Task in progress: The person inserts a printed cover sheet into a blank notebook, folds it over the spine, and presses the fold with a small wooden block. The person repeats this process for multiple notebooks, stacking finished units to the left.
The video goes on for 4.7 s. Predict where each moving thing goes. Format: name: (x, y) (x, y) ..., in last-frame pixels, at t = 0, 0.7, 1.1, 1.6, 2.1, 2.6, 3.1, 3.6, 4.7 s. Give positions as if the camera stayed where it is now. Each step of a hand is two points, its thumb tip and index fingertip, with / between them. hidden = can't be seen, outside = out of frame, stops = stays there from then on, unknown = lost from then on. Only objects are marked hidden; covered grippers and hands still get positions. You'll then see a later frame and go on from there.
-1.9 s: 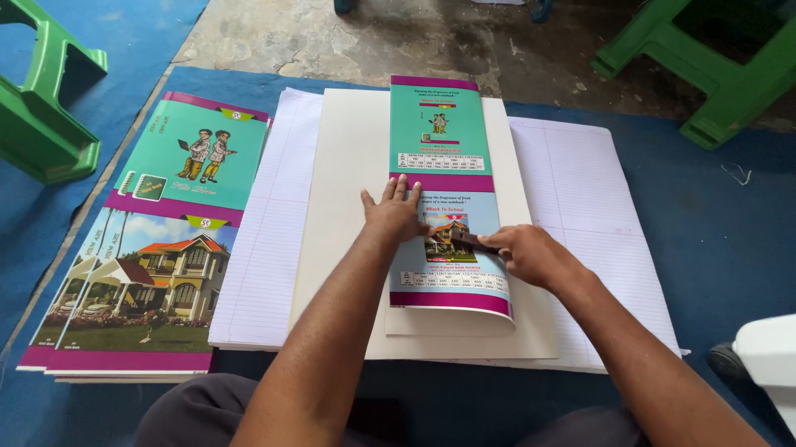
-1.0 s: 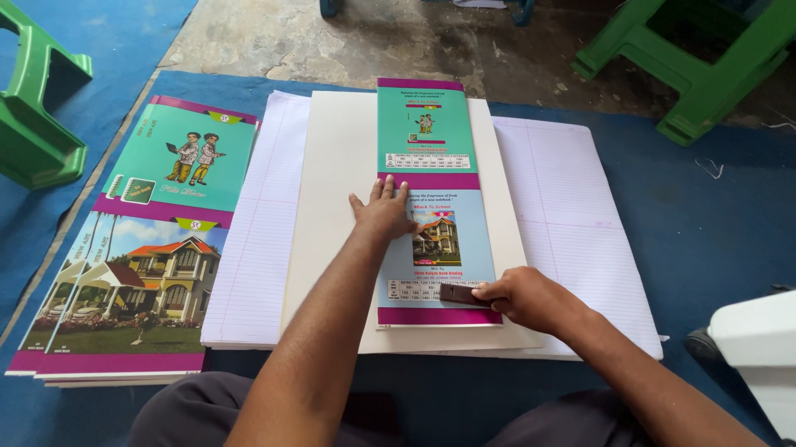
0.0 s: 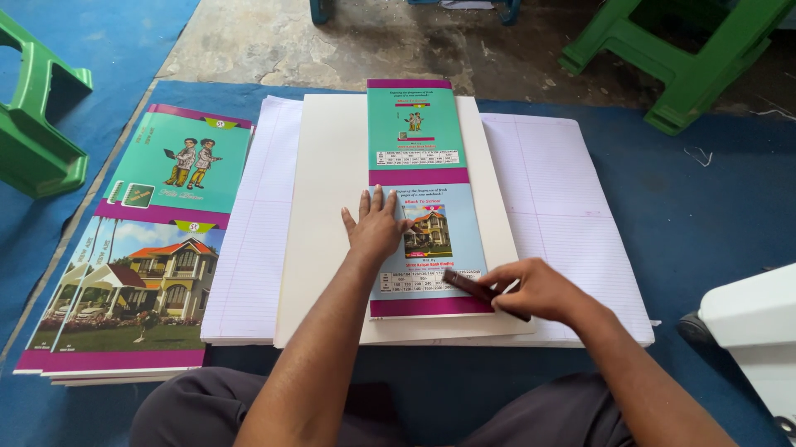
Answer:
small dark wooden block: (485, 293) (541, 263) stops
printed notebook cover sheet: (420, 180) (412, 179) (411, 178) (411, 177) (411, 160) (404, 155) (384, 151) (332, 150) (214, 182)
left hand: (411, 220)/(393, 191) (394, 211)/(371, 185) (383, 231)/(383, 234) (390, 241)/(387, 240) (423, 202)/(410, 201) (453, 206)/(417, 170) (401, 178)/(386, 154) (295, 185)/(284, 149) (150, 227)/(137, 190)
right hand: (497, 304)/(478, 281) (530, 265)/(544, 248) (500, 238)/(516, 223) (458, 255)/(477, 232) (459, 230)/(456, 208) (466, 234)/(438, 204) (457, 243)/(455, 215) (459, 251)/(464, 216) (485, 249)/(485, 218)

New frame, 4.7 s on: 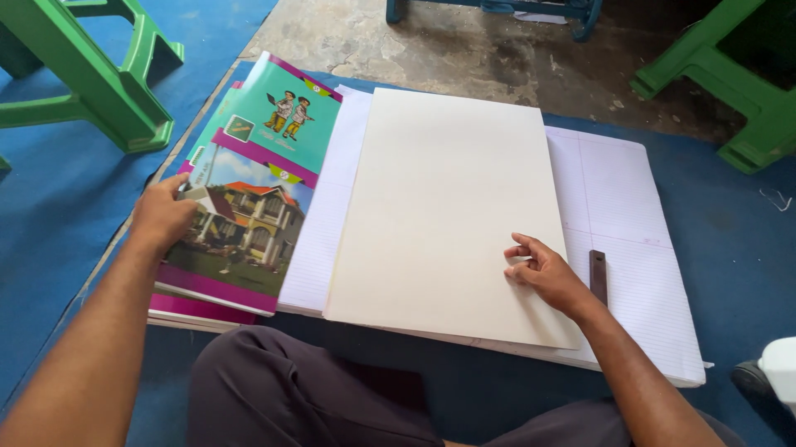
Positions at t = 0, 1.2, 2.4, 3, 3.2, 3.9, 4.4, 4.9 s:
printed notebook cover sheet: (259, 165) (238, 185) stops
printed notebook cover sheet: (455, 202) (455, 202) (450, 206) (448, 202) (444, 201) (464, 213) (500, 214) (505, 220)
left hand: (195, 199)/(188, 163) (280, 200)/(271, 182) (351, 241)/(333, 221) (326, 224)/(327, 224) (320, 219)/(326, 224) (358, 233)/(348, 210) (392, 237)/(379, 212) (401, 243)/(390, 232)
right hand: (512, 268)/(516, 236) (517, 255)/(507, 264) (545, 259)/(552, 258) (551, 250)/(552, 243) (550, 251)/(551, 246) (568, 240)/(570, 224) (622, 209)/(604, 213) (612, 197)/(591, 175)

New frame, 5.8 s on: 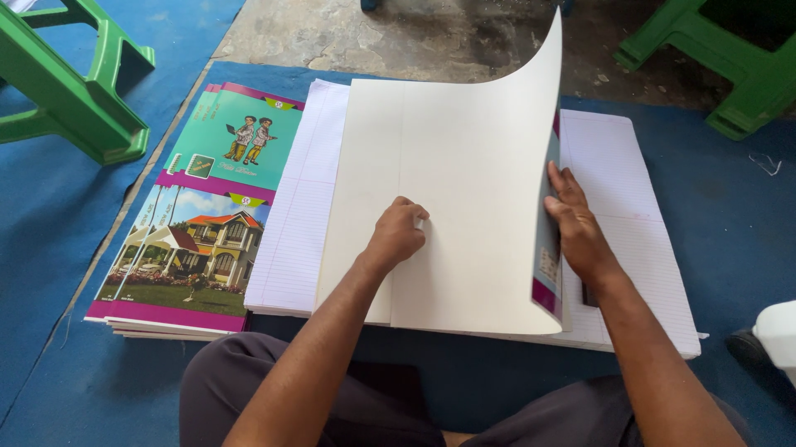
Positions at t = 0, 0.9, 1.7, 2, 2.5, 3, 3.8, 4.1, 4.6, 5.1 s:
printed notebook cover sheet: (510, 205) (500, 187) (480, 176) (479, 172) (478, 171) (476, 174) (478, 180) (476, 181) (473, 187) (472, 191)
left hand: (412, 231)/(425, 221) (431, 207)/(425, 222) (443, 189)/(440, 207) (441, 186)/(438, 208) (440, 189)/(436, 212) (431, 204)/(408, 193) (430, 212)/(412, 200) (425, 210)/(414, 201) (443, 215)/(445, 205) (445, 237)/(453, 194)
right hand: (550, 201)/(551, 165) (478, 225)/(478, 194) (445, 238)/(453, 201) (475, 198)/(472, 179) (491, 183)/(499, 153) (481, 190)/(487, 161) (479, 195)/(487, 167) (477, 196)/(485, 168) (472, 204)/(482, 176) (475, 204)/(482, 156)

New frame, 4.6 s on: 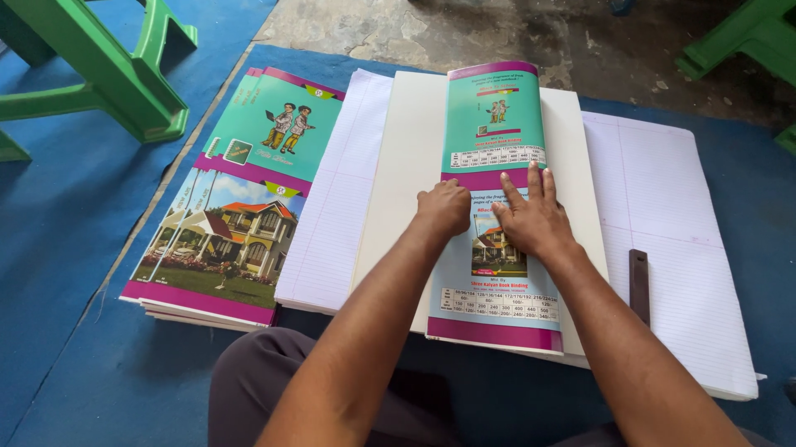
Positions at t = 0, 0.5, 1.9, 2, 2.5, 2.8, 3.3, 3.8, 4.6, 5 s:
small dark wooden block: (639, 288) (639, 288) (639, 288) (639, 288) (639, 288) (639, 288) (639, 288) (625, 295) (559, 213) (528, 232)
printed notebook cover sheet: (495, 187) (493, 191) (484, 203) (484, 202) (483, 202) (482, 204) (483, 197) stops
left hand: (461, 213)/(465, 203) (462, 235)/(474, 193) (449, 240)/(473, 213) (447, 243)/(473, 214) (446, 235)/(473, 209) (446, 239)/(472, 212) (464, 238)/(469, 205) (472, 251)/(468, 204) stops
right hand: (493, 204)/(504, 177) (496, 204)/(507, 156) (479, 217)/(496, 178) (479, 217)/(498, 177) (499, 207)/(547, 183) (493, 214)/(544, 184) (537, 192)/(554, 181) (607, 275)/(634, 285) (562, 228)/(547, 204) (545, 244)/(519, 235)

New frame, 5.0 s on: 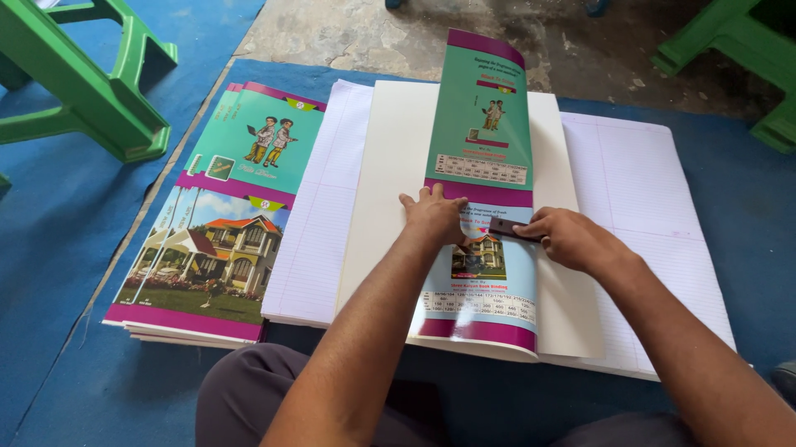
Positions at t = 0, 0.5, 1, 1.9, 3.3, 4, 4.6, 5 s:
small dark wooden block: (520, 231) (516, 212) (522, 180) (528, 154) (534, 148) (525, 186) (520, 228) (517, 256)
printed notebook cover sheet: (479, 197) (476, 196) (482, 208) (491, 230) (495, 240) (488, 199) (482, 187) (481, 185)
left hand: (471, 250)/(466, 200) (468, 250)/(462, 200) (470, 263)/(469, 212) (475, 291)/(475, 237) (486, 304)/(479, 247) (484, 248)/(460, 194) (475, 231)/(454, 183) unknown
right hand: (539, 242)/(514, 234) (523, 217)/(513, 218) (525, 186)/(533, 188) (530, 159)/(535, 163) (553, 171)/(535, 149) (548, 202)/(521, 180) (543, 247)/(515, 224) (531, 271)/(512, 253)

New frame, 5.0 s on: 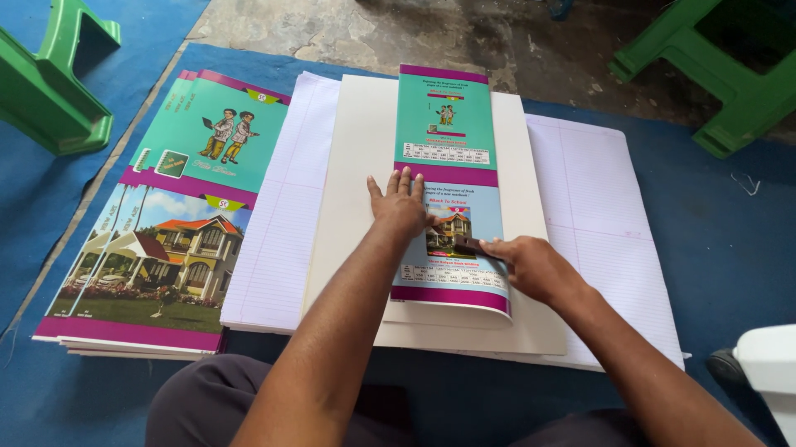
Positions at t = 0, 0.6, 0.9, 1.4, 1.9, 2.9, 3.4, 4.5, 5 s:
small dark wooden block: (483, 248) (472, 285) (467, 294) (455, 286) (490, 249) (546, 262) stops
printed notebook cover sheet: (448, 179) (438, 174) (433, 170) (424, 162) (419, 162) (423, 164) (420, 160) (409, 145) (383, 131)
right hand: (495, 263)/(478, 245) (498, 291)/(472, 278) (496, 302)/(468, 289) (484, 294)/(457, 279) (502, 265)/(490, 243) (486, 248)/(503, 235) (463, 247)/(471, 230) (458, 231)/(452, 204) (452, 245)/(468, 215)

